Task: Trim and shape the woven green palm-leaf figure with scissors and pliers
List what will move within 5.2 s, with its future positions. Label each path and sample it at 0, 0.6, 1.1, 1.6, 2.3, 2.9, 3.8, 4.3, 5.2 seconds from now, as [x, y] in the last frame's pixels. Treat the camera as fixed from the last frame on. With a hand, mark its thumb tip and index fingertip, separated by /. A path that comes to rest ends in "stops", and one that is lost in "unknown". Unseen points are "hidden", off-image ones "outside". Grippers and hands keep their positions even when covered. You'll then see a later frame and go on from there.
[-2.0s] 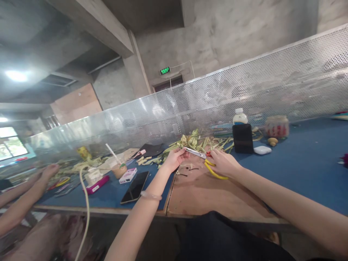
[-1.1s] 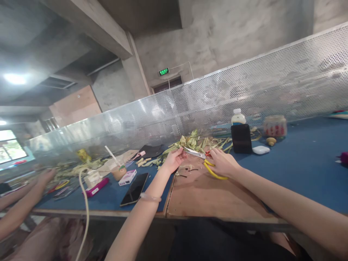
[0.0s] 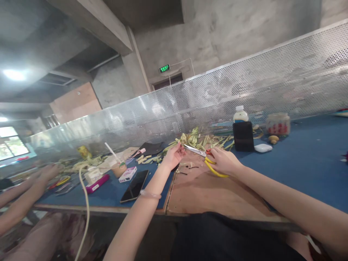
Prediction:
left hand: [179, 144]/[181, 146] [181, 145]/[183, 147] [183, 146]/[184, 148] [184, 147]/[184, 149] [184, 147]/[184, 149] [183, 147]/[184, 149] [185, 148]/[185, 150] stops

